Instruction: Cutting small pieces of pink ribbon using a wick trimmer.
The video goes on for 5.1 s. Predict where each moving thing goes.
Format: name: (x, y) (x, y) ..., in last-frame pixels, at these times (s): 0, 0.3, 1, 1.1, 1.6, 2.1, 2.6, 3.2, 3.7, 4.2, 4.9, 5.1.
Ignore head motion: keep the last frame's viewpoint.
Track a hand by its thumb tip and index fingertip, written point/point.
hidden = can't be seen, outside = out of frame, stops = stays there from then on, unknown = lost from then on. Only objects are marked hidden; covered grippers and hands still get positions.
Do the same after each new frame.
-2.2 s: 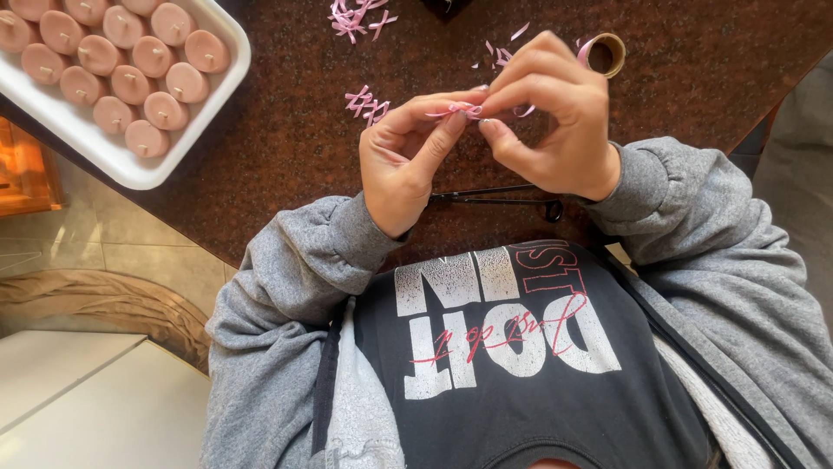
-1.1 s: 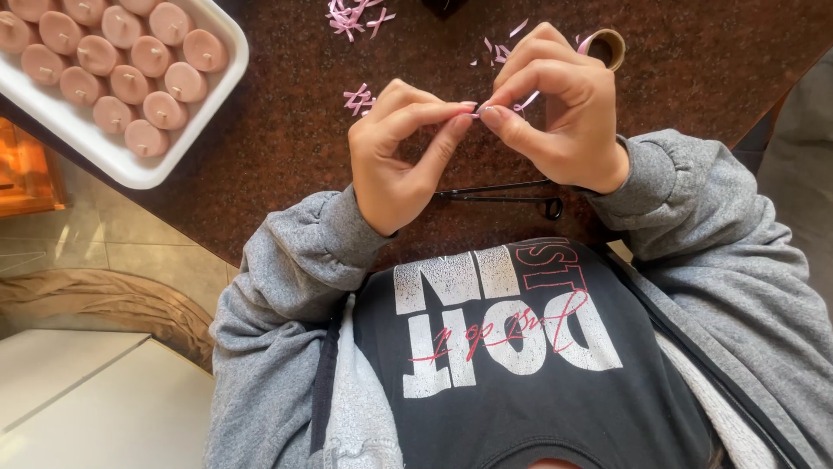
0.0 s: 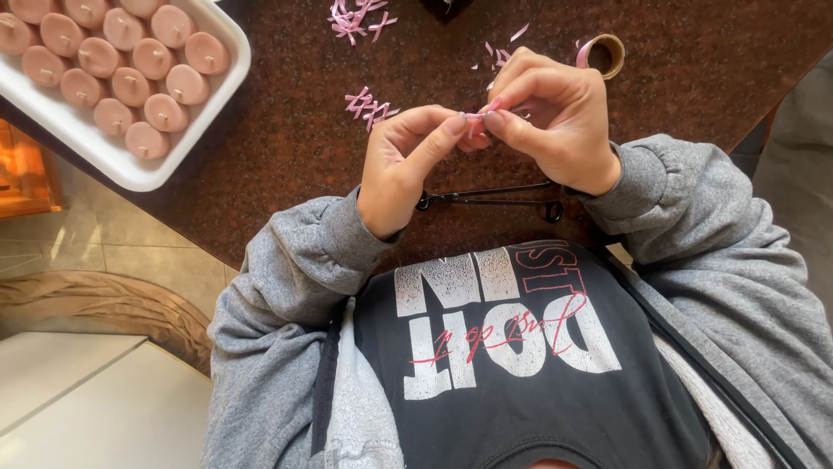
small pink ribbon bow: (475, 120) (481, 122) (482, 111) (483, 112) (476, 124) (475, 117) (463, 107) (454, 103) (457, 107) (470, 105) (471, 114) (472, 120)
left hand: (462, 124)/(481, 129) (477, 133)/(478, 138) (474, 129)/(483, 128) (474, 132)/(483, 134) (475, 138)/(486, 112) (472, 134)/(480, 108) (464, 121)/(469, 109) (455, 111)/(463, 108) (457, 114)/(463, 108) (471, 125)/(476, 105) (465, 118)/(470, 124) (468, 124)/(470, 130)
right hand: (484, 111)/(495, 117) (488, 114)/(498, 121) (493, 107)/(493, 113) (493, 107)/(493, 116) (473, 131)/(485, 134) (483, 115)/(484, 118) (472, 112)/(472, 118) (479, 97)/(485, 81) (466, 112)/(477, 116) (479, 91)/(487, 99) (475, 99)/(490, 111) (481, 101)/(492, 114)

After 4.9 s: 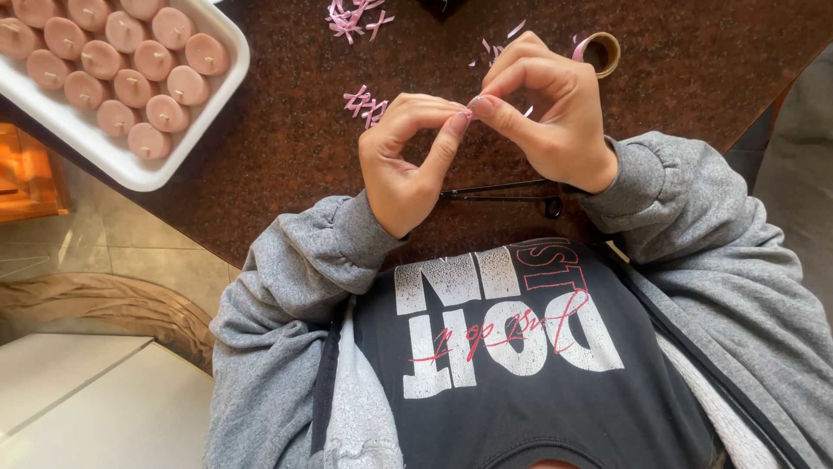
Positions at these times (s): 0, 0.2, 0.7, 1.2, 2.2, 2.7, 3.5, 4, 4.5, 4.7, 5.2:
black wick trimmer: (492, 193) (492, 193) (492, 193) (492, 193) (492, 193) (492, 193) (492, 193) (492, 193) (510, 204) (504, 196) (511, 188)
small pink ribbon bow: (467, 113) (468, 119) (472, 123) (479, 147) (467, 130) (463, 136) (454, 143) (439, 137) (424, 134) (433, 141) (431, 140)
left hand: (461, 118)/(466, 124) (463, 124)/(466, 130) (453, 121)/(462, 122) (482, 159)/(481, 148) (464, 125)/(469, 121) (461, 128)/(457, 136) (443, 139)/(451, 135) (428, 135)/(441, 140) (410, 131)/(422, 125) (421, 134)/(432, 130) (422, 138)/(428, 142)
right hand: (471, 98)/(487, 110) (477, 101)/(489, 113) (479, 115)/(489, 119) (480, 142)/(492, 149) (463, 141)/(485, 141) (484, 112)/(482, 110) (512, 111)/(520, 75) (551, 197)/(537, 169) (564, 258)/(559, 197) (562, 253)/(550, 196) (575, 241)/(565, 189)

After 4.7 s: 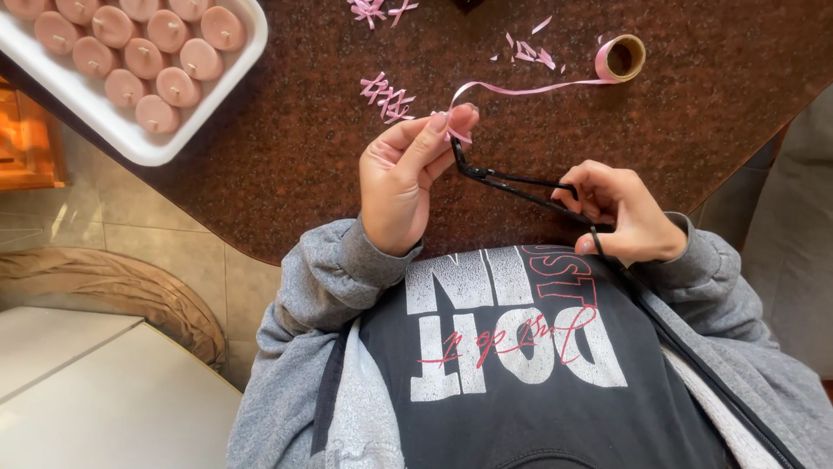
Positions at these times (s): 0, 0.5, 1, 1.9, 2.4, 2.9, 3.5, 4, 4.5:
black wick trimmer: (521, 189) (529, 181) (528, 174) (531, 175) (603, 151) (483, 123) (477, 126) (474, 92) (473, 99)
small pink ribbon bow: (452, 129) (450, 128) (452, 125) (454, 126) (466, 134) (490, 152) (482, 152) (494, 145) (485, 148)
left hand: (441, 120)/(452, 118) (441, 124)/(448, 129) (443, 121)/(454, 122) (445, 123)/(454, 124) (458, 130)/(464, 129) (488, 149)/(496, 150) (477, 142)/(481, 149) (494, 157)/(494, 141) (487, 144)/(486, 143)
right hand: (572, 252)/(562, 195) (587, 241)/(578, 188) (592, 231)/(576, 197) (578, 223)/(579, 207) (660, 215)/(610, 184) (515, 137)/(517, 98) (499, 131)/(523, 108) (508, 133)/(526, 111) (516, 137)/(524, 100)

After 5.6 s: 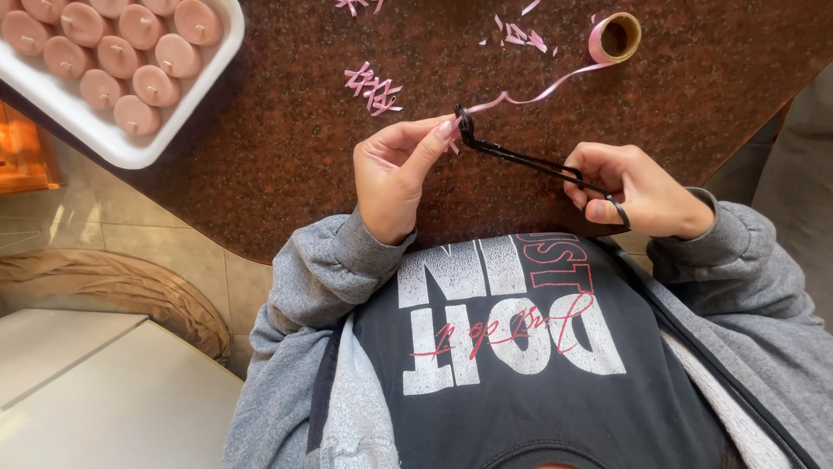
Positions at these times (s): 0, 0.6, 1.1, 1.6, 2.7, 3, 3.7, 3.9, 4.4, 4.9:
black wick trimmer: (527, 162) (528, 160) (528, 160) (528, 162) (533, 153) (552, 145) (523, 170) stops
small pink ribbon bow: (453, 134) (453, 133) (455, 132) (459, 134) (460, 128) (453, 123) (445, 113) stops
left hand: (449, 130)/(451, 124) (450, 129)/(453, 120) (455, 132)/(453, 123) (454, 132)/(454, 132) (452, 132)/(449, 134) (443, 123)/(446, 117) (439, 113)/(424, 100) (438, 111)/(418, 103) stops
right hand: (576, 212)/(578, 198) (573, 211)/(583, 197) (578, 214)/(587, 197) (581, 214)/(586, 200) (579, 202)/(583, 197) (593, 196)/(584, 185) (575, 224)/(574, 192) (571, 222)/(574, 196) (572, 219)/(573, 199) (567, 215)/(572, 204)

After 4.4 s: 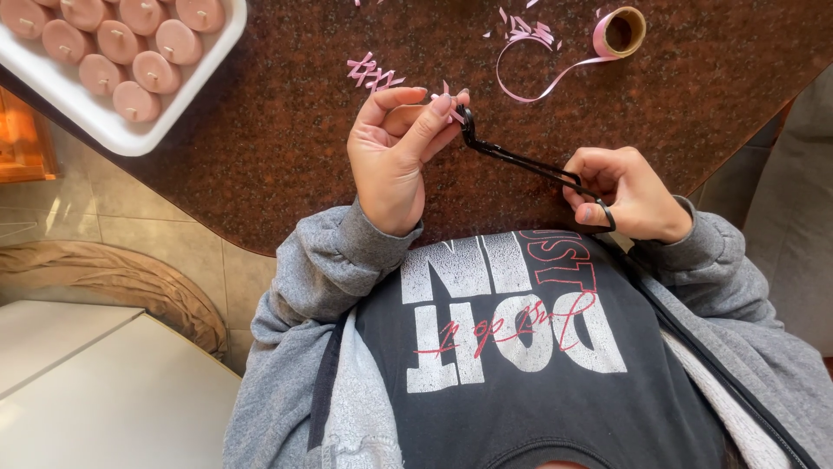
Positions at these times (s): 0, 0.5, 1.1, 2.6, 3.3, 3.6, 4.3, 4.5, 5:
black wick trimmer: (525, 162) (524, 162) (527, 156) (514, 122) (506, 125) stops
small pink ribbon bow: (448, 104) (447, 104) (445, 102) (432, 111) (463, 142) (454, 123) (450, 121) (441, 118) (335, 68)
left hand: (443, 107)/(420, 99) (442, 107)/(419, 99) (440, 105)/(417, 97) (429, 117)/(411, 101) (457, 150)/(442, 125) (438, 135)/(420, 114) (444, 128)/(425, 124) (433, 120)/(415, 121) (335, 67)/(313, 68)
right hand: (575, 218)/(575, 198) (569, 214)/(575, 202) (566, 204)/(577, 201) (563, 184)/(578, 129) (458, 131)/(465, 126) (464, 107)/(467, 109) (457, 133)/(454, 128) (459, 132)/(447, 93) (490, 92)/(487, 82)

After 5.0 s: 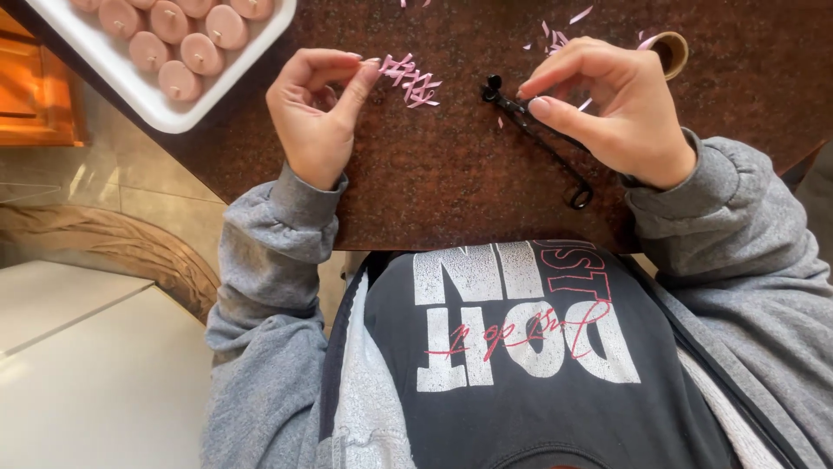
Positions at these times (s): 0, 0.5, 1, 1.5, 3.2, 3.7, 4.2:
roll of pink ribbon: (666, 56) (666, 56) (666, 56) (666, 56) hidden (633, 51) (629, 44)
left hand: (379, 65)/(358, 64) (379, 83)/(360, 82) (382, 84)/(366, 84) (358, 73)/(351, 75) (345, 74)/(342, 71) (396, 88)/(396, 87) (451, 104)/(452, 98)
right hand: (530, 101)/(527, 90) (519, 109)/(522, 107) (519, 112)/(522, 109) (515, 115)/(521, 111) unknown

